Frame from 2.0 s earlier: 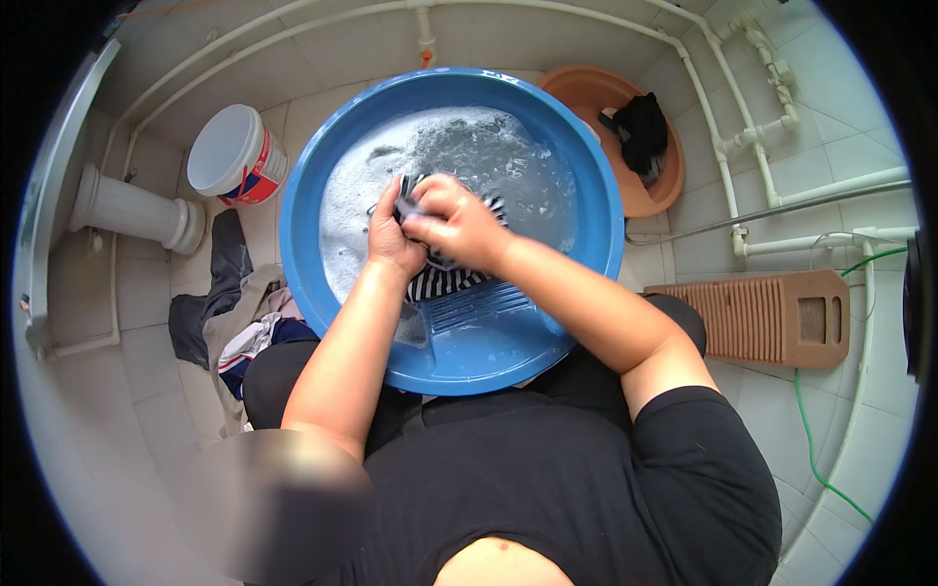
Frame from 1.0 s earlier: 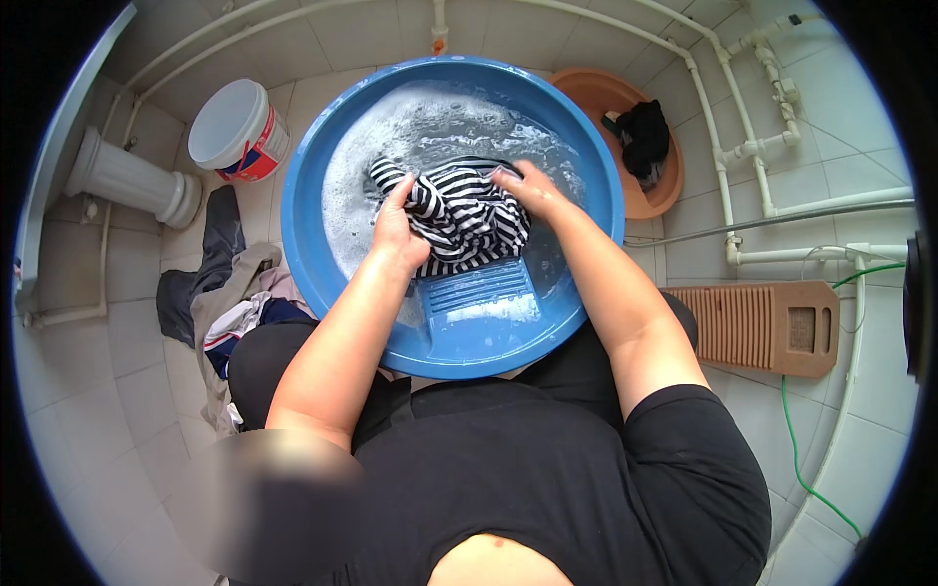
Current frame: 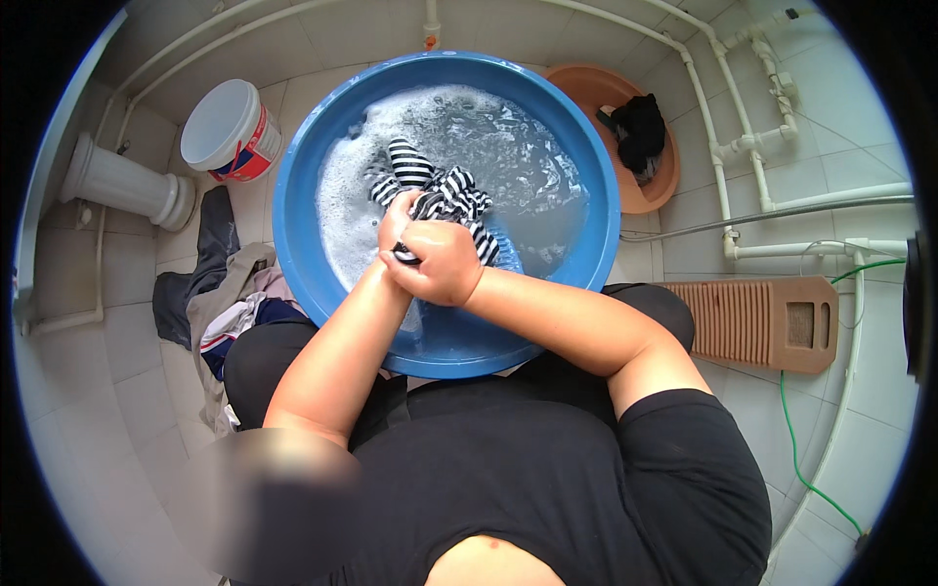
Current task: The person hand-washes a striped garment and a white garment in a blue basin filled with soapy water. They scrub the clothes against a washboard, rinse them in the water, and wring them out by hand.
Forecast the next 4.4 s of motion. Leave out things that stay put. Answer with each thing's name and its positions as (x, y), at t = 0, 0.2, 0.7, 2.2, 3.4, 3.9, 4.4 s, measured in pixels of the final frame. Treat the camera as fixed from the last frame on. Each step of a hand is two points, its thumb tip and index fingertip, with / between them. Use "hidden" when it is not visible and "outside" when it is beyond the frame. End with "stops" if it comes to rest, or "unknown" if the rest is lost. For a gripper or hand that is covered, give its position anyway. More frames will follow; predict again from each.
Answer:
black and white striped garment: (444, 198) (448, 214) (458, 212) (416, 206) (428, 192) (452, 205) (433, 188)
left hand: (414, 191)/(422, 206) (423, 183)/(442, 190) (420, 187)/(416, 174) (366, 159)/(393, 146) (433, 191)/(457, 196) (426, 192)/(455, 191) (403, 184)/(437, 179)
right hand: (395, 247)/(418, 244) (465, 162)/(483, 166) (474, 171)/(475, 159) (467, 198)/(467, 180) (443, 186)/(446, 198) (505, 159)/(516, 174) (401, 238)/(418, 236)

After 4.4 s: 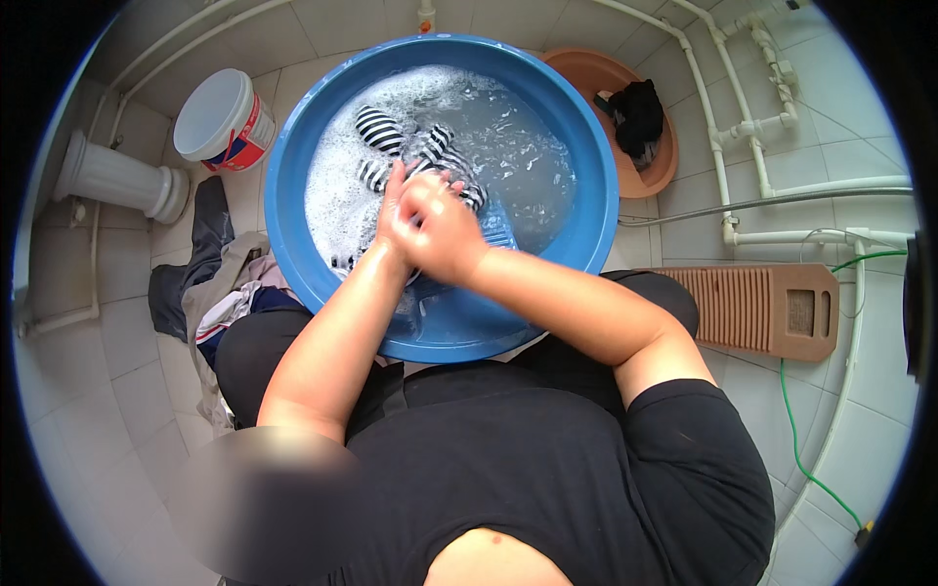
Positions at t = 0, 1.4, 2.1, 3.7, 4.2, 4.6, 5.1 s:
black and white striped garment: (428, 168) (432, 175) (431, 179) (423, 170) (454, 189) (441, 198) (420, 173)
left hand: (398, 165)/(433, 160) (388, 165)/(421, 161) (423, 185)/(449, 185) (412, 193)/(430, 192) (432, 173)/(461, 173) (398, 169)/(425, 157) (425, 184)/(446, 186)
right hand: (395, 219)/(412, 217) (383, 257)/(399, 243) (433, 177)/(445, 193) (408, 213)/(425, 221) (493, 143)/(502, 157) (462, 154)/(471, 158) (426, 192)/(441, 204)

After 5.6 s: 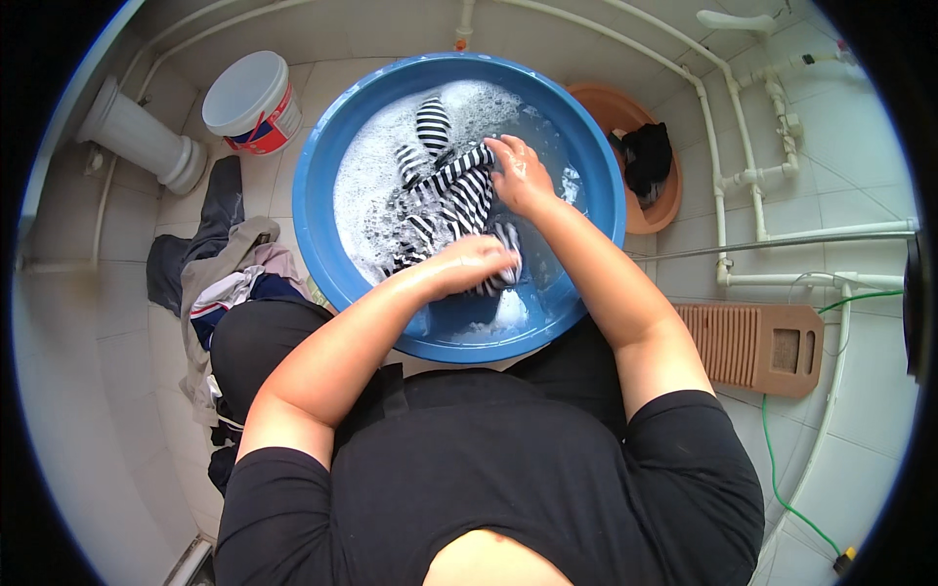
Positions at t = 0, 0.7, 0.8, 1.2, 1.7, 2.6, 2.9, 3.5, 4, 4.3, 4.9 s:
black and white striped garment: (447, 205) (466, 251) (467, 250) (455, 225) (461, 249) (467, 244) (465, 245) (462, 144) (480, 107) (475, 163) (455, 168)
left hand: (516, 260)/(501, 274) (462, 200)/(475, 185) (453, 191)/(470, 174) (392, 153)/(423, 146) (427, 167)/(447, 168) (436, 162)/(437, 174) (468, 238)/(444, 182) (459, 228)/(409, 159) (418, 149)/(406, 141) (415, 179)/(416, 144) (441, 201)/(426, 167)
right hand: (497, 174)/(491, 144) (491, 174)/(486, 143) (497, 203)/(485, 173) (535, 160)/(518, 167) (506, 184)/(523, 176) (514, 155)/(521, 148) (489, 200)/(504, 165) outside (654, 3)/outside (567, 115)/(569, 88) (523, 191)/(509, 163)

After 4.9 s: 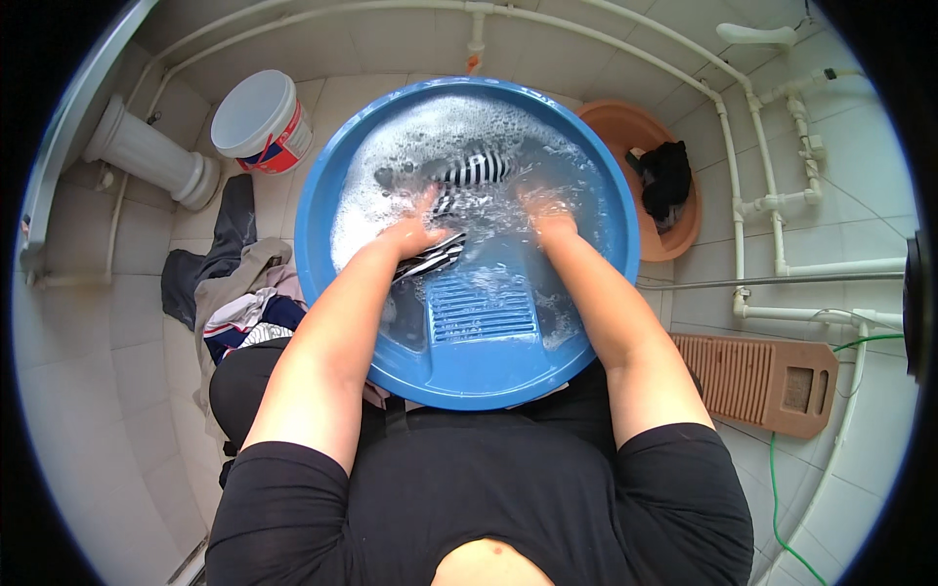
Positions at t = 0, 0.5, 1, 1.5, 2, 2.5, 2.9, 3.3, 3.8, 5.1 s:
black and white striped garment: (462, 198) (486, 164) (470, 144) (484, 204) (440, 243) (432, 230) (448, 242) (450, 273) (459, 284) (644, 186)
left hand: (446, 234)/(432, 196) (449, 231)/(426, 162) (393, 141)/(409, 140) (455, 229)/(517, 211) (408, 205)/(443, 205) (396, 203)/(422, 181) (416, 222)/(441, 220) (441, 238)/(466, 244) (451, 253)/(460, 259) (434, 243)/(443, 236)
right hand: (533, 220)/(519, 191) (525, 133)/(520, 125) (590, 142)/(568, 139) (559, 183)/(476, 187) (494, 224)/(445, 237) (524, 217)/(448, 239) (510, 213)/(493, 213) (453, 285)/(462, 273) (454, 312)/(466, 295) (668, 200)/(657, 194)

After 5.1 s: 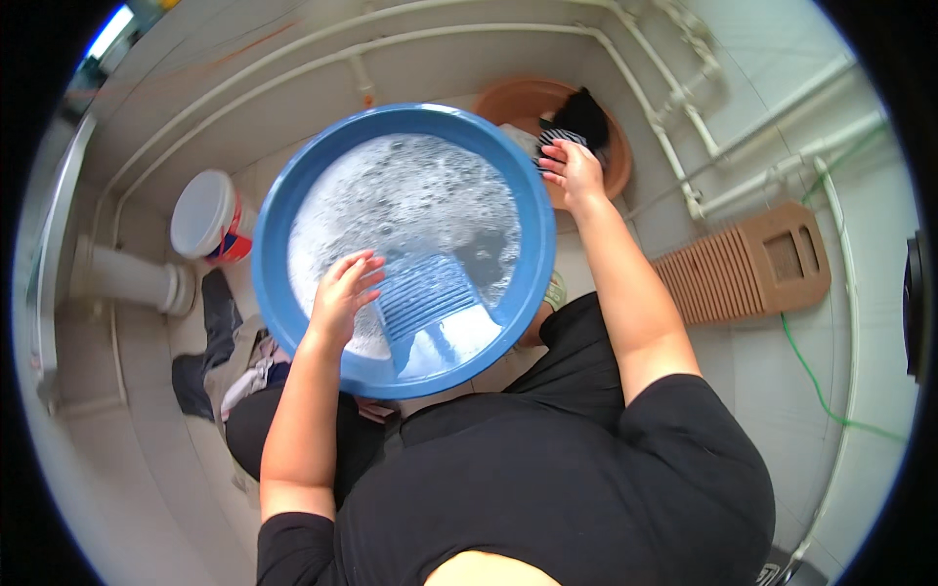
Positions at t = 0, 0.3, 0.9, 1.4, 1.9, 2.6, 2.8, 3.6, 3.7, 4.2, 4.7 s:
white garment: hidden hidden (292, 446) (292, 446) (296, 436) (169, 546) (147, 546) (334, 270) (334, 262) (381, 243) (379, 206)
left hand: (362, 259)/(372, 252) (183, 260)/(196, 244) (279, 438)/(284, 438) (298, 436)/(282, 442) (300, 434)/(304, 437) (111, 482)/(105, 463) unknown
right hand: (564, 141)/(554, 141) (454, 183)/(448, 189) (390, 256)/(392, 260) (376, 275)/(379, 280) (392, 266)/(394, 271) (403, 264)/(403, 268) (375, 271)/(371, 269) (502, 146)/(502, 138) (505, 140)/(507, 129) (443, 247)/(432, 188) (429, 218)/(451, 190)

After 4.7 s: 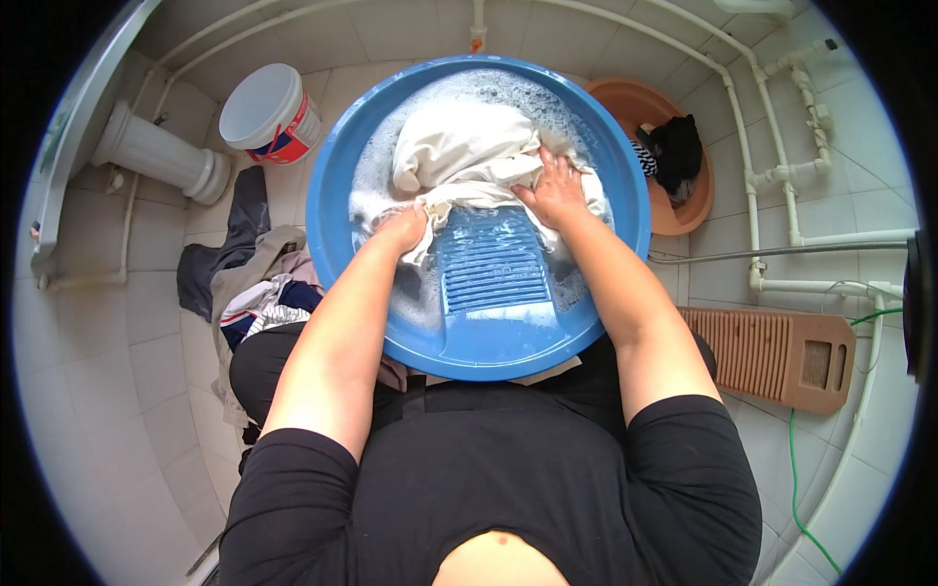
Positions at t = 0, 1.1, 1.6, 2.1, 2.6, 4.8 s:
white garment: (472, 161) (469, 211) (476, 229) (477, 191) (470, 186) (460, 154)
left hand: (423, 203)/(419, 206) (432, 188)/(419, 192) (463, 210)/(448, 188) (433, 190)/(418, 200) (421, 193)/(404, 183) (399, 132)/(400, 112)
right hand: (515, 189)/(544, 168) (473, 242)/(488, 231) (493, 268)/(492, 212) (511, 167)/(524, 168) (516, 165)/(524, 155) (582, 82)/(581, 71)

